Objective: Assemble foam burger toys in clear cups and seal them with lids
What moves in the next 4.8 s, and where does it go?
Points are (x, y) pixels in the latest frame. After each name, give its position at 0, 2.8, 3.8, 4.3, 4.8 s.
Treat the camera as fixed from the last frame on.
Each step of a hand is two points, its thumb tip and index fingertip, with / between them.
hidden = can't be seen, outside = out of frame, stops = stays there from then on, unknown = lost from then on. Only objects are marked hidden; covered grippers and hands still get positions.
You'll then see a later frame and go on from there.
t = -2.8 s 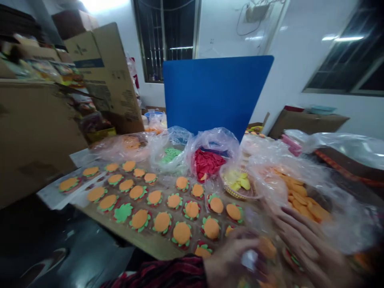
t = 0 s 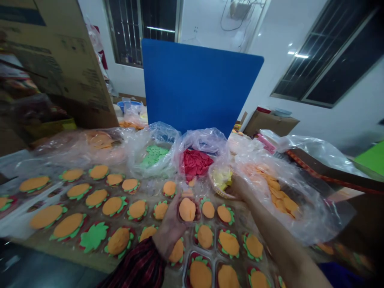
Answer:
clear plastic cup with hinged lid: (187, 209) (168, 196) (135, 204) (120, 188) (122, 185)
yellow foam cheese slice: hidden (168, 197) (135, 195) (118, 195) (119, 192)
red foam tomato slice: hidden hidden (129, 200) (121, 185) (123, 183)
left hand: (183, 189)/(194, 199) (166, 181)/(170, 187) (128, 187)/(139, 183) (112, 175)/(123, 174) (115, 174)/(124, 174)
right hand: (225, 176)/(224, 178) (196, 148)/(195, 149) (128, 202)/(123, 196) (152, 154)/(152, 156) (148, 150)/(150, 150)

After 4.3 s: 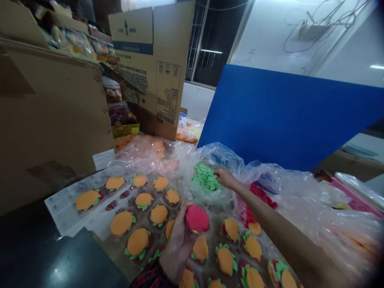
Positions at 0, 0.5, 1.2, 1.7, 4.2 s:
clear plastic cup with hinged lid: (196, 222) (192, 215) (194, 217) (201, 238) hidden
yellow foam cheese slice: (195, 230) (191, 223) hidden hidden hidden
green foam lettuce leaf: hidden hidden (194, 214) (202, 235) hidden
left hand: (189, 202)/(195, 202) (186, 198)/(191, 200) (183, 199)/(191, 203) (196, 217)/(201, 219) unknown
right hand: (212, 178)/(213, 181) (208, 173)/(211, 173) (196, 204)/(196, 206) (208, 231)/(206, 224) unknown

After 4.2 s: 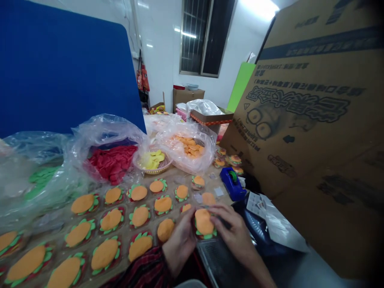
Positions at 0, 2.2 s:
clear plastic cup with hinged lid: (205, 223) (220, 202)
left hand: (198, 206)/(202, 208) (217, 187)/(225, 185)
right hand: (213, 214)/(207, 211) (221, 194)/(217, 188)

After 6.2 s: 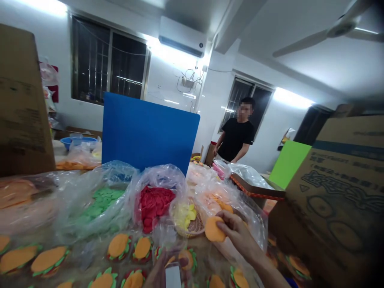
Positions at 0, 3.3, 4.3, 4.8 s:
clear plastic cup with hinged lid: (173, 272) hidden (134, 286) (103, 272)
yellow foam cheese slice: hidden hidden (135, 283) (103, 272)
right hand: (216, 221)/(215, 225) (191, 216)/(191, 217) (145, 259)/(139, 263) (155, 190)/(156, 189)

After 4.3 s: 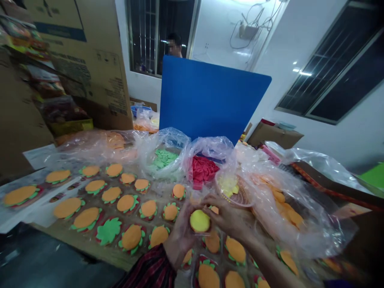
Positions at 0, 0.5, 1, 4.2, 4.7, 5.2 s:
clear plastic cup with hinged lid: (200, 222) (179, 205) (177, 201) (135, 201) (128, 200) (121, 199)
yellow foam cheese slice: (200, 221) (179, 205) (177, 201) (131, 208) (125, 207) (118, 206)
red foam tomato slice: hidden hidden hidden (135, 198) (129, 197) (123, 196)
left hand: (191, 198)/(202, 206) (172, 187)/(183, 197) (171, 183)/(180, 192) (128, 186)/(136, 186) unknown
right hand: (205, 208)/(201, 209) (203, 159)/(204, 158) unknown

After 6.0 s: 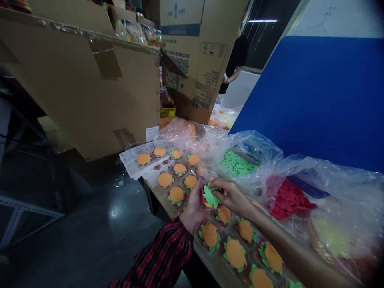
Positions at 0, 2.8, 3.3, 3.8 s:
clear plastic cup with hinged lid: (209, 198) hidden hidden (199, 189)
red foam tomato slice: (205, 197) hidden hidden (208, 189)
green foam lettuce leaf: (211, 196) hidden hidden (199, 190)

